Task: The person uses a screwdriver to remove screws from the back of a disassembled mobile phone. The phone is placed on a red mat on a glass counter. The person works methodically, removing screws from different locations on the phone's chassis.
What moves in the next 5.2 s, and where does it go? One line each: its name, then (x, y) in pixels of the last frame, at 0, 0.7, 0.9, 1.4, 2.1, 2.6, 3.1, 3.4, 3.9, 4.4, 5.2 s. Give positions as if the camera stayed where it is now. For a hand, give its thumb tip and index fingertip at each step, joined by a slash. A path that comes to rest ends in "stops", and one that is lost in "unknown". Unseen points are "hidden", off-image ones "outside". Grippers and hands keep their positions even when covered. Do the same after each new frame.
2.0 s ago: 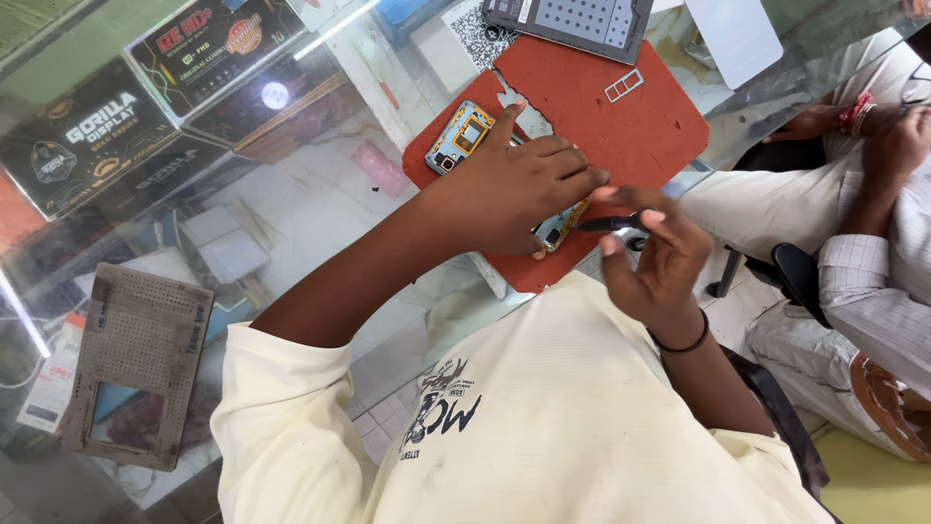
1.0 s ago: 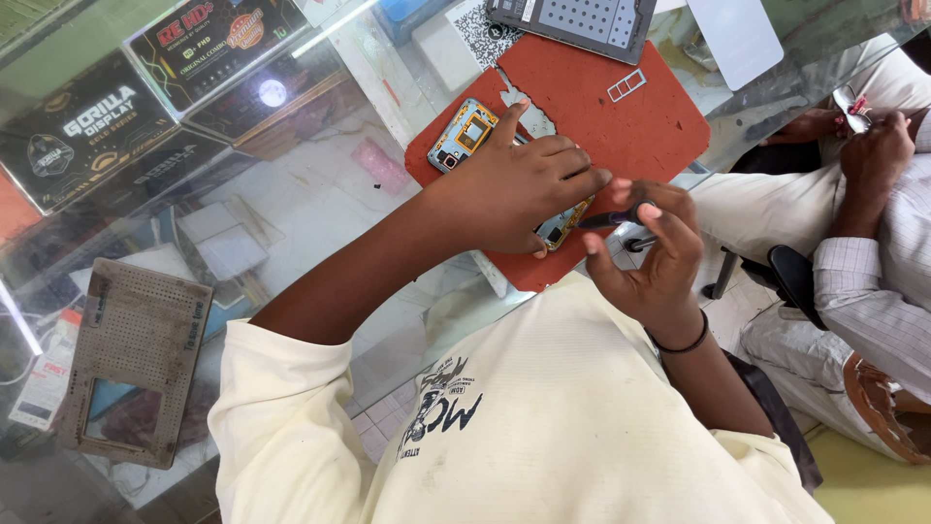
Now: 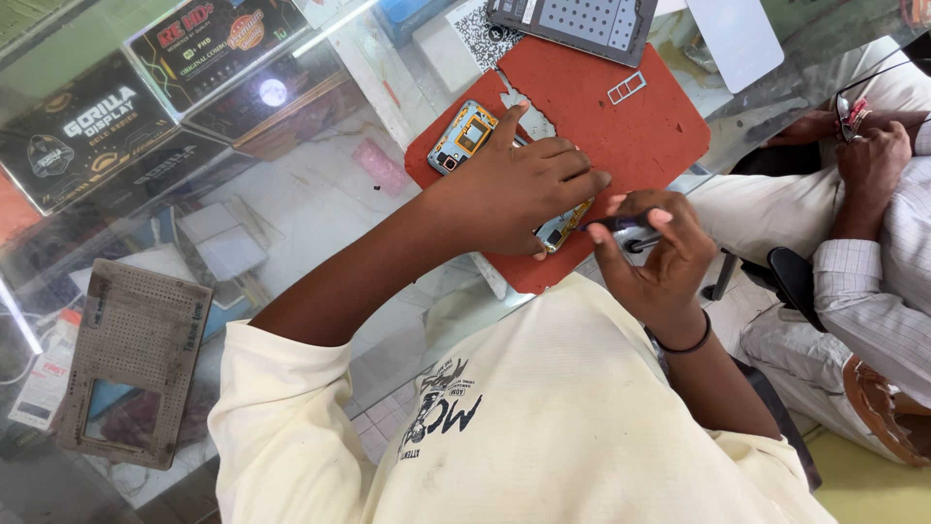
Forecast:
black and blue precision screwdriver: (615, 223) (625, 210) (643, 203) (633, 210) (639, 187) (641, 188) (646, 189) (646, 191) (639, 190) (644, 191) (634, 220)
left hand: (536, 254)/(597, 181) (535, 256)/(597, 180) (531, 252)/(579, 193) (533, 249)/(569, 207) (568, 226)/(565, 207) (564, 227)/(570, 198) (569, 227)/(571, 188) (561, 228)/(570, 189) (569, 229)/(566, 198) (564, 220)/(570, 188) (566, 215)/(573, 167)
right hand: (592, 226)/(655, 192) (606, 220)/(672, 193) (625, 214)/(703, 189) (614, 218)/(689, 194) (635, 185)/(695, 155) (633, 189)/(695, 159) (640, 191)/(703, 165) (640, 194)/(706, 169) (636, 190)/(694, 162) (638, 191)/(703, 168) (615, 229)/(690, 212)

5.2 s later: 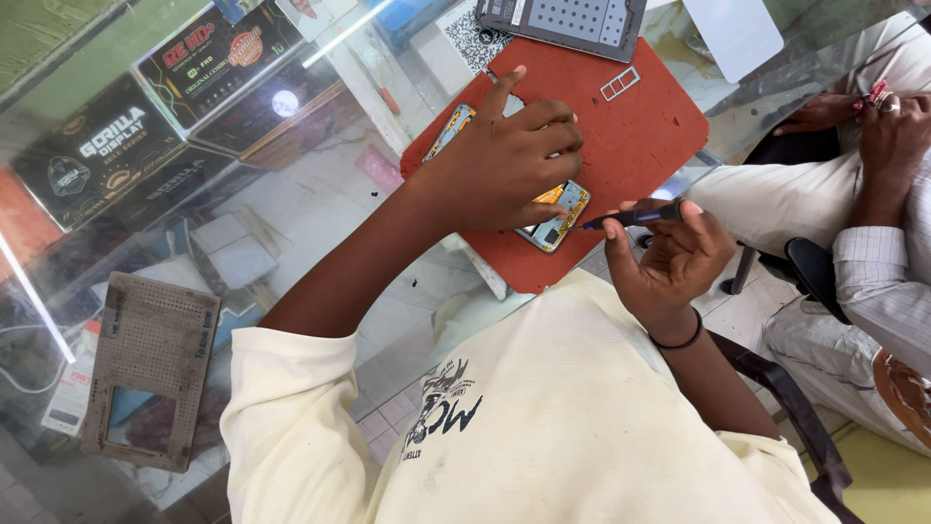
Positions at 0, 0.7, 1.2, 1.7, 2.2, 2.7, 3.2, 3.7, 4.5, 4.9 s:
black and blue precision screwdriver: (630, 217) (617, 225) (614, 225) (614, 224) (609, 224) (587, 218) (590, 218) (607, 207) (616, 208) (619, 206)
left hand: (562, 214)/(566, 165) (558, 210)/(566, 165) (560, 208)/(566, 166) (561, 209)/(567, 167) (561, 212)/(566, 168) (563, 210)/(564, 170) (556, 198)/(562, 175) (548, 191)/(559, 172) (552, 212)/(557, 186) (555, 215)/(555, 193)
right hand: (612, 226)/(686, 206) (596, 232)/(656, 209) (595, 232)/(651, 209) (594, 229)/(653, 204) (589, 228)/(648, 209) (576, 230)/(609, 204) (582, 235)/(611, 206) (595, 220)/(647, 194) (600, 219)/(655, 200) (603, 218)/(659, 199)

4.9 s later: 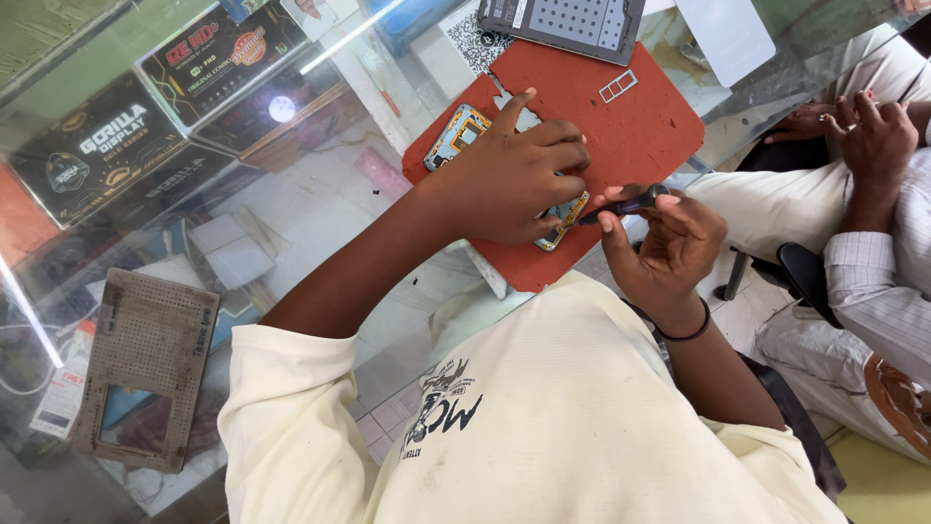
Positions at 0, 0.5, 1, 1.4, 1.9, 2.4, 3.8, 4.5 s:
black and blue precision screwdriver: (620, 207) (602, 221) (607, 210) (609, 208) (612, 208) (609, 213) (623, 205) (643, 188)
left hand: (556, 216)/(556, 195) (560, 219)/(559, 197) (569, 233)/(588, 217) (600, 239)/(610, 218) (611, 236)/(611, 202) (595, 244)/(628, 191) (546, 214)/(581, 189) (560, 223)/(568, 202)
right hand: (604, 219)/(660, 199) (612, 224)/(632, 214) (593, 226)/(640, 195) (596, 222)/(632, 194) (598, 218)/(641, 196) (596, 218)/(644, 197) (622, 212)/(670, 187) (644, 188)/(693, 162)

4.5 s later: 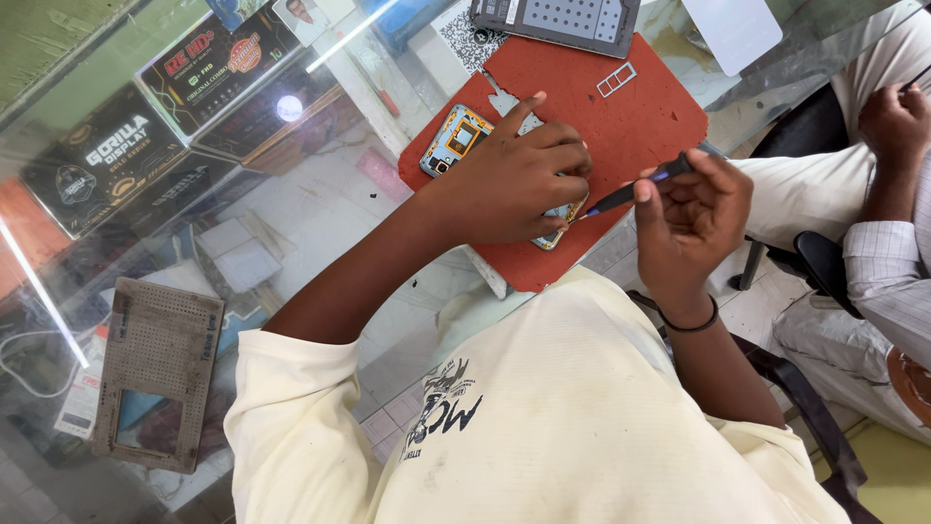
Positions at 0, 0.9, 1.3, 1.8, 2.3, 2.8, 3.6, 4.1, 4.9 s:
black and blue precision screwdriver: (643, 185) (639, 185) (645, 185) (645, 188) (644, 187) (665, 184) (664, 190) (653, 195) (637, 202)
left hand: (559, 222)/(567, 200) (570, 223)/(564, 197) (565, 224)/(562, 187) (572, 223)/(568, 199) (577, 211)/(558, 197) (556, 225)/(550, 221) (566, 235)/(569, 233) (560, 245)/(568, 228) (575, 274)/(575, 232)
right hand: (644, 185)/(695, 158) (657, 171)/(698, 145) (668, 171)/(710, 150) (658, 178)/(705, 166) (658, 174)/(698, 159) (689, 171)/(729, 159) (681, 181)/(723, 169) (671, 185)/(719, 167) (655, 192)/(702, 178)

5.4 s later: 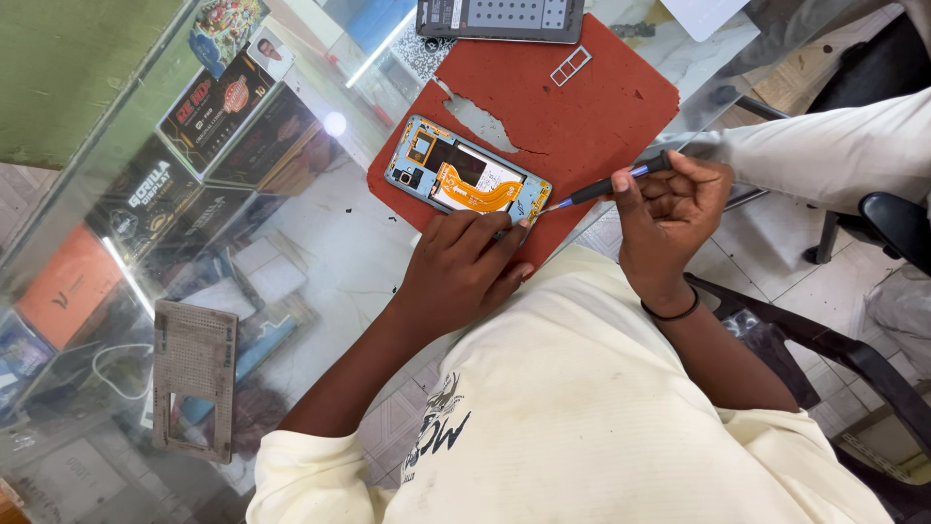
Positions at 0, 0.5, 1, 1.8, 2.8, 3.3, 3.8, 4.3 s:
black and blue precision screwdriver: (605, 185) (602, 194) (604, 188) (622, 172) (608, 179) (601, 172) (585, 200) (584, 199)
left hand: (530, 269)/(522, 226) (525, 266)/(519, 227) (523, 271)/(525, 222) (512, 230)/(517, 227) (508, 230)/(517, 215) (512, 221)/(507, 214) (489, 210)/(480, 213) (486, 213)/(475, 214)
right hand: (624, 178)/(675, 159) (619, 184)/(670, 173) (624, 176)/(668, 161) (652, 159)/(696, 146) (619, 169)/(668, 157) (618, 158)/(662, 140) (585, 204)/(635, 183) (586, 201)/(634, 180)

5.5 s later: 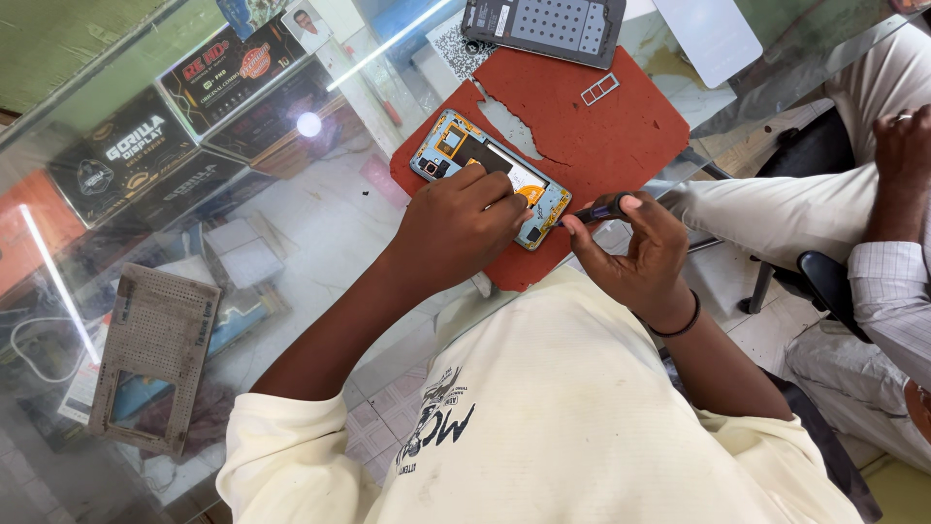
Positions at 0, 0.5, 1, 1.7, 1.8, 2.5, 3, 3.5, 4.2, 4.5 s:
black and blue precision screwdriver: (596, 211) (599, 187) (607, 190) (597, 254) (609, 239) (618, 198) stops
left hand: (526, 219)/(506, 217) (526, 222)/(517, 214) (537, 259)/(529, 224) (537, 258)/(533, 222) (535, 257)/(530, 224) (538, 257)/(537, 228) (537, 257)/(536, 224) (537, 256)/(536, 217) (537, 256)/(537, 217) (541, 255)/(540, 230)
right hand: (572, 227)/(620, 187) (579, 205)/(635, 161) (589, 198)/(655, 161) (580, 248)/(618, 284) (591, 239)/(644, 239) (609, 197)/(675, 175) (613, 195)/(677, 169) stops

